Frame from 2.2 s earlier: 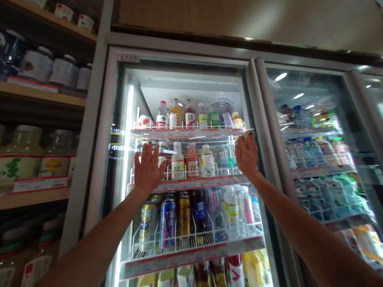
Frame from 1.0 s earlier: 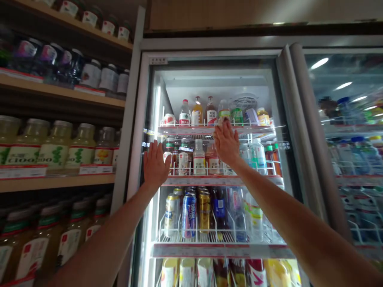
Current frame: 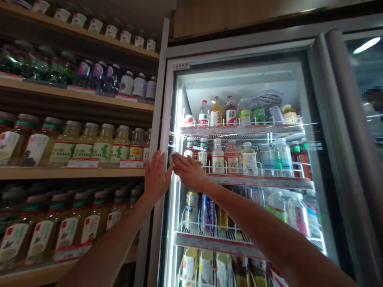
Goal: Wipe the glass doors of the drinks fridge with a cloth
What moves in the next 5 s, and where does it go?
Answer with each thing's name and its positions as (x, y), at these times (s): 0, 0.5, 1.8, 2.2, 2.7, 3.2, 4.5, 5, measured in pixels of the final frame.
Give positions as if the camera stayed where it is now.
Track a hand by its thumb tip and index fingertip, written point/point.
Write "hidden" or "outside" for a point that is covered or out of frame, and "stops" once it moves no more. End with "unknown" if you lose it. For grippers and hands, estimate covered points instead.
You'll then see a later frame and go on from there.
whitish cleaning cloth: (174, 159) (209, 168) (302, 175) (282, 187) (255, 231) (246, 224) (287, 195) (207, 207)
left hand: (170, 167)/(165, 153) (190, 174)/(185, 160) (233, 191)/(232, 175) (235, 207)/(236, 191) (230, 231)/(233, 213) (227, 236)/(231, 220) (197, 226)/(197, 211) (192, 235)/(191, 218)
right hand: (180, 173)/(171, 167) (214, 184)/(203, 175) (297, 200)/(290, 184) (283, 214)/(274, 198) (263, 248)/(250, 232) (249, 243)/(238, 226) (268, 213)/(270, 197) (212, 226)/(202, 211)

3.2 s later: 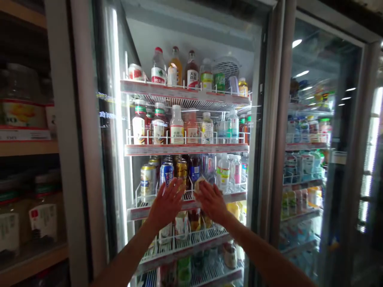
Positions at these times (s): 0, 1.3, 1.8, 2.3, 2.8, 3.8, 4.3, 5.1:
whitish cleaning cloth: (200, 186) (232, 157) (162, 179) (151, 187) (162, 189) (157, 175) (172, 166) (150, 159)
left hand: (182, 200)/(186, 186) (151, 199)/(149, 185) (145, 209)/(143, 193) (153, 193)/(141, 176) (157, 184)/(150, 170) (159, 174)/(145, 161) (176, 168)/(170, 152) (160, 155)/(144, 141)
right hand: (201, 199)/(193, 189) (217, 173)/(221, 160) (168, 195)/(156, 184) (156, 209)/(151, 201) (223, 174)/(223, 162) (224, 178)/(222, 168) stops

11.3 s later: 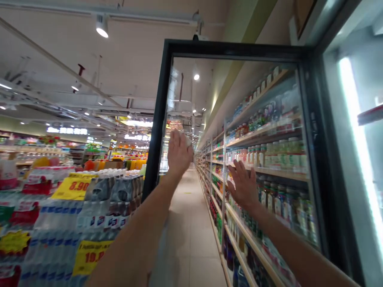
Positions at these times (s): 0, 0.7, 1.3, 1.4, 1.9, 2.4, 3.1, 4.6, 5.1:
whitish cleaning cloth: (186, 140) (219, 161) (236, 147) (281, 145) (259, 138) (269, 158) (241, 179) (237, 222) (242, 228)
left hand: (199, 150)/(193, 136) (225, 173)/(221, 153) (201, 182)/(193, 160) (200, 180)/(192, 160) (198, 188)/(191, 170) (196, 192)/(190, 174) (191, 215)/(187, 197) (188, 214)/(187, 199) (190, 232)/(190, 217)
right hand: (228, 179)/(228, 163) (232, 182)/(231, 166) (237, 160)/(233, 150) (269, 153)/(269, 144) (252, 148)/(250, 139) (260, 171)/(259, 160) (236, 196)/(235, 183) (242, 242)/(232, 228) (246, 250)/(235, 235)

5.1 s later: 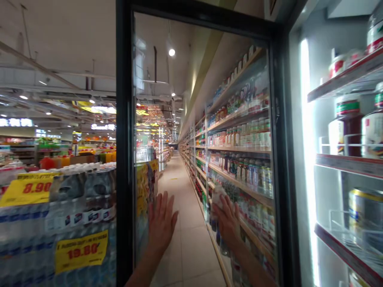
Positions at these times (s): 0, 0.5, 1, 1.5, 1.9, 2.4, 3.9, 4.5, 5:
whitish cleaning cloth: (218, 197) (242, 201) (246, 198) (232, 194) (230, 188) (204, 201) (199, 191) (180, 196) (171, 212)
left hand: (173, 208)/(171, 195) (177, 218)/(174, 205) (176, 218)/(174, 203) (176, 218)/(174, 204) (176, 218)/(175, 203) (177, 216)/(175, 204) (187, 208)/(183, 194) (176, 204)/(185, 190) (166, 214)/(179, 202)
right hand: (221, 212)/(212, 203) (237, 216)/(232, 203) (237, 213)/(234, 198) (228, 207)/(225, 193) (223, 204)/(219, 192) (213, 210)/(205, 201) (203, 209)/(201, 190) (218, 190)/(218, 177) (218, 189)/(218, 176)

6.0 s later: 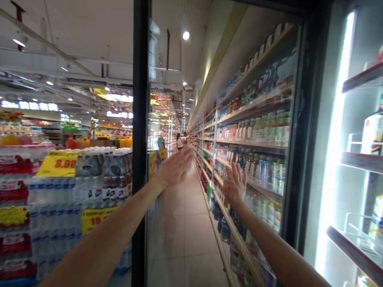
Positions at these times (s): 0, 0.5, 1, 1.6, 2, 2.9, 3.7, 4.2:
whitish cleaning cloth: (188, 158) (181, 141) (201, 161) (209, 159) (194, 144) (170, 132) (193, 144) (193, 145)
left hand: (187, 170)/(196, 155) (186, 154)/(187, 137) (200, 174)/(208, 159) (207, 168)/(216, 155) (196, 157)/(201, 141) (178, 142)/(175, 122) (200, 158)/(202, 140) (198, 160)/(199, 143)

